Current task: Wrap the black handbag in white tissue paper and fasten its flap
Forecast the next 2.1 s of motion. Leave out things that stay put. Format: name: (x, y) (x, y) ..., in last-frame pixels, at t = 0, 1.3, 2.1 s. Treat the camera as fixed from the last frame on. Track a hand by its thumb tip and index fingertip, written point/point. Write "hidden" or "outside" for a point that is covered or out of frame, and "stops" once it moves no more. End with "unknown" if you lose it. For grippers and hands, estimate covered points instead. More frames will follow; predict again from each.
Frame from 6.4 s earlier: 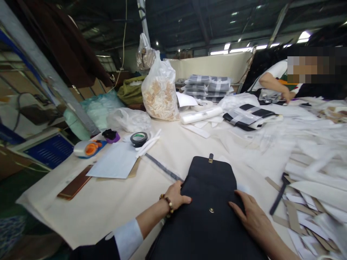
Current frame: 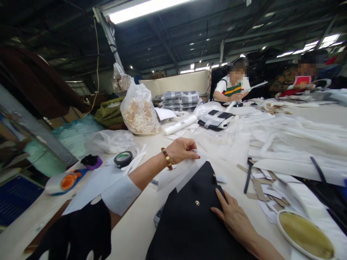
black handbag: (192, 220) (191, 206) (199, 213)
white tissue paper sheet: (179, 172) (184, 186) (211, 173)
left hand: (199, 158)/(193, 155) (177, 180)/(181, 184) (234, 177)/(232, 177)
right hand: (213, 206)/(215, 190) (209, 202)/(212, 179) (217, 184)/(213, 183)

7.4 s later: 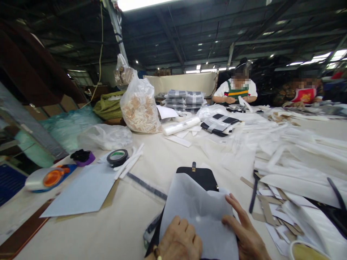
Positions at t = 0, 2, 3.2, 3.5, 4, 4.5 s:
white tissue paper sheet: (198, 217) (203, 213) (203, 219) (198, 220) (199, 227) (200, 225)
left hand: (198, 238)/(190, 247) (207, 223)/(200, 196) (209, 221)/(198, 196) (199, 220)/(186, 200) (197, 220)/(185, 197) (195, 215)/(185, 197)
right hand: (226, 227)/(221, 220) (234, 205)/(231, 198) (209, 201)/(207, 206) (203, 202)/(208, 203) (202, 206)/(209, 204) (201, 207)/(210, 207)

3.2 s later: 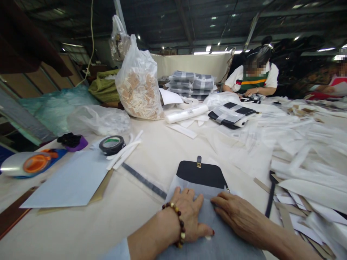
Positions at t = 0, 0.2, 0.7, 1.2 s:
white tissue paper sheet: (209, 227) (202, 228) (203, 236) (205, 235)
left hand: (218, 235)/(202, 198) (205, 231)/(189, 201) (202, 229)/(188, 198) (199, 223)/(187, 197)
right hand: (217, 206)/(213, 211) (209, 205)/(214, 206) (207, 210)/(215, 208) (207, 212)/(217, 212)

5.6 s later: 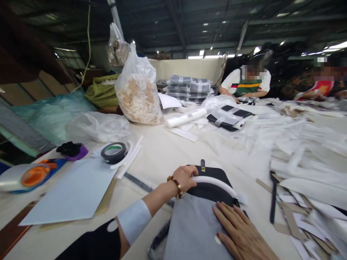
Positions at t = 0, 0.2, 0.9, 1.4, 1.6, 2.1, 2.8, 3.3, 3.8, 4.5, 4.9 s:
black handbag: (207, 224) (207, 224) (207, 224) (207, 224) (207, 224) (207, 224) (207, 224) (207, 224) (207, 224) (213, 219) (217, 234)
white tissue paper sheet: (201, 231) (201, 233) (214, 220) (213, 226) (215, 228) (214, 230) (214, 230) (213, 237) (218, 242) (217, 229) (224, 238)
white foam rod: (214, 181) (220, 192) (217, 199) (215, 197) (215, 200) (213, 203) (209, 204) (209, 204) (204, 199) (212, 203) hidden
left hand: (194, 183)/(196, 176) (201, 193)/(205, 188) (205, 209)/(207, 203) (205, 198)/(213, 198) (204, 198)/(213, 200) (206, 202)/(209, 207) (204, 212)/(199, 204) (204, 213)/(198, 202) outside/(220, 206) outside/(225, 214) outside/(226, 212)

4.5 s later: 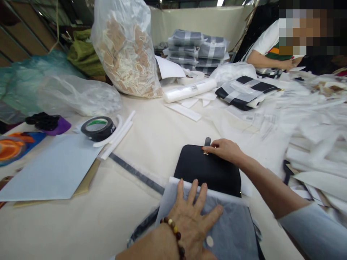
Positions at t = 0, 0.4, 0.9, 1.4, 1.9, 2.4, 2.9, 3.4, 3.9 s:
black handbag: (209, 217) outside outside hidden hidden hidden hidden hidden hidden
white tissue paper sheet: (211, 227) (221, 245) outside outside stops
left hand: outside/(223, 207) outside/(225, 206) (206, 259)/(215, 227) unknown
right hand: (202, 147)/(210, 154) (215, 189)/(211, 189) (218, 225)/(206, 209) (205, 238)/(198, 223) (214, 241)/(228, 248) (213, 241)/(224, 247) (212, 245)/(205, 238) outside/(223, 239) outside

